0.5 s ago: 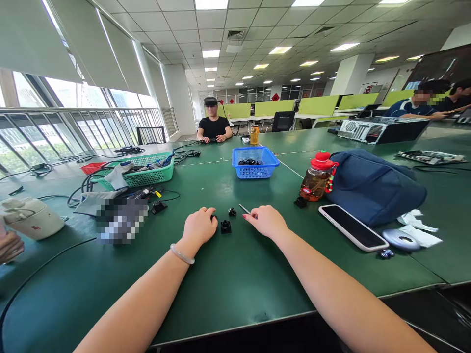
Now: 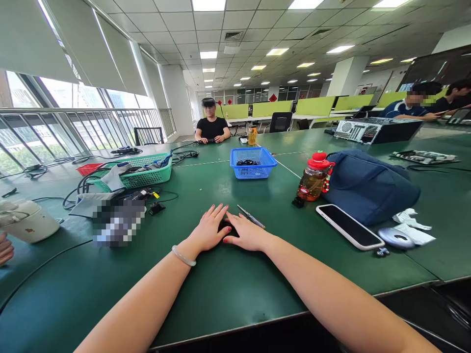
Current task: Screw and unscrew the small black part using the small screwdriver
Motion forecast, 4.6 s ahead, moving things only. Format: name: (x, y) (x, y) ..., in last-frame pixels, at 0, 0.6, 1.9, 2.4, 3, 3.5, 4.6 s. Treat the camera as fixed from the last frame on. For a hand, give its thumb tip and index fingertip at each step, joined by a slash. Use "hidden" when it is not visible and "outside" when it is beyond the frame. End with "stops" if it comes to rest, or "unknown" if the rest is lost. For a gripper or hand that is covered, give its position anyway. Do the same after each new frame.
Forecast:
left hand: (229, 227)/(228, 207) (190, 220)/(193, 212) (155, 218)/(163, 206) (153, 202)/(156, 199) (146, 213)/(152, 206) (149, 219)/(150, 213) (141, 221)/(150, 216)
right hand: (221, 239)/(222, 214) (230, 224)/(227, 220) (233, 223)/(228, 221) stops

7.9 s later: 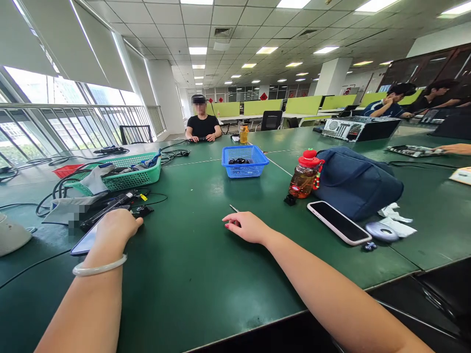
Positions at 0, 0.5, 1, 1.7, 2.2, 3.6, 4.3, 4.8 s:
small black part: hidden hidden hidden (141, 220) (140, 221) hidden (179, 220) (219, 230)
left hand: (141, 218)/(133, 223) (140, 216)/(134, 222) (143, 219)/(138, 216) (145, 226)/(152, 209) (144, 227)/(150, 207) unknown
right hand: (227, 226)/(221, 223) (226, 226)/(221, 223) (226, 226)/(221, 223) (227, 226)/(221, 223) (226, 226)/(221, 223) (227, 226)/(221, 223) (239, 222)/(240, 211) (244, 217)/(245, 219)

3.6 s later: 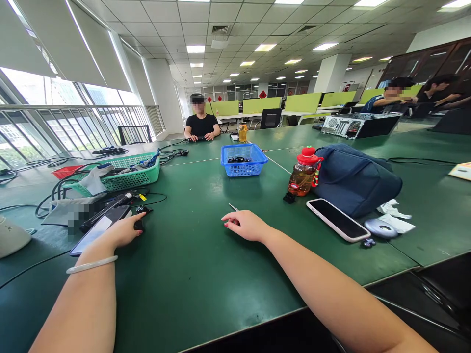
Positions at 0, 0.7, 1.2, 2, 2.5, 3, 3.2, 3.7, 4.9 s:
small screwdriver: (235, 208) (240, 212) (237, 212) (235, 210) (230, 219) (232, 220) (231, 221) (227, 230) (241, 206)
small black part: hidden (179, 220) (218, 229) (214, 223) (214, 225) (216, 225) (215, 224) (215, 223) (217, 226)
right hand: (226, 225)/(220, 222) (238, 221)/(239, 210) (243, 216)/(244, 218) (227, 208)/(232, 212) (222, 219)/(227, 223) (222, 216)/(232, 224) (222, 218)/(230, 225) (218, 226)/(227, 231) (239, 211)/(238, 215)

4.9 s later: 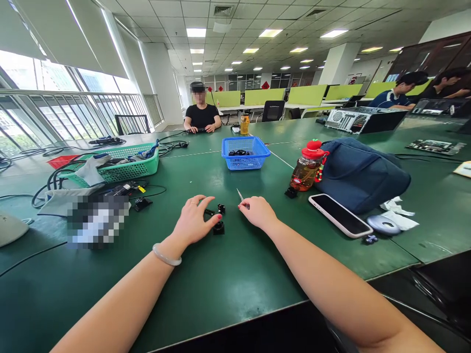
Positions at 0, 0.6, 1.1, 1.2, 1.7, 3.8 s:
small black part: (218, 220) (188, 209) hidden hidden hidden hidden
left hand: (220, 214)/(215, 199) (187, 212)/(191, 205) (147, 218)/(158, 203) (147, 215)/(157, 204) (145, 199)/(143, 199) (141, 214)/(138, 216)

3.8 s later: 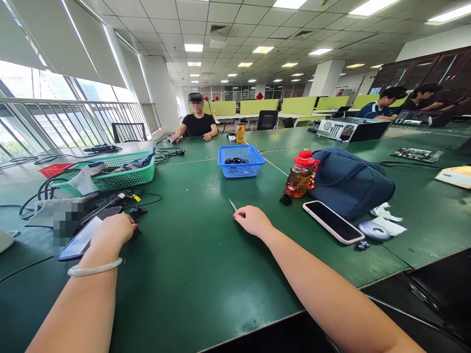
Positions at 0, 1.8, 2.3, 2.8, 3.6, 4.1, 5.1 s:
small black part: hidden (134, 232) (133, 231) (134, 230) (131, 230) (135, 229) (140, 224)
left hand: (136, 224)/(133, 226) (130, 224)/(135, 215) (131, 217)/(133, 214) (128, 224)/(135, 223) (118, 228)/(131, 217) (122, 229)/(131, 223) (136, 226)/(140, 219)

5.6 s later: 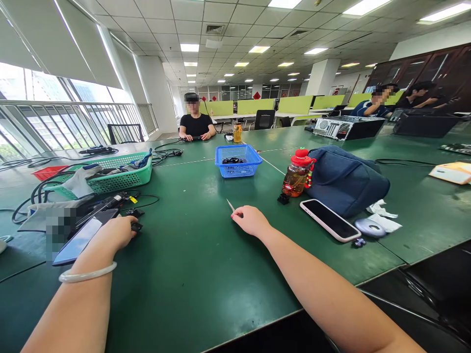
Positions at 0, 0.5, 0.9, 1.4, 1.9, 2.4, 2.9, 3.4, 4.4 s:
small screwdriver: (232, 207) (232, 207) (231, 208) (230, 216) (236, 205) (230, 219) (228, 222) (225, 225) (239, 204)
small black part: (136, 227) (133, 229) (170, 229) (222, 229) (215, 227) (213, 227) (214, 226) (213, 222) (216, 228)
left hand: (132, 231)/(135, 220) (130, 230)/(131, 217) (149, 217)/(141, 210) (217, 230)/(226, 224) (215, 232)/(216, 210) (217, 231)/(215, 216) (218, 229)/(214, 215) (218, 229)/(214, 212) (201, 220)/(202, 206)
right hand: (234, 215)/(232, 220) (233, 216)/(232, 221) (234, 217)/(231, 220) (238, 221)/(237, 220) (232, 207)/(231, 207) (224, 220)/(224, 223) (223, 225)/(222, 227) (222, 226)/(218, 226) (237, 200)/(238, 207)

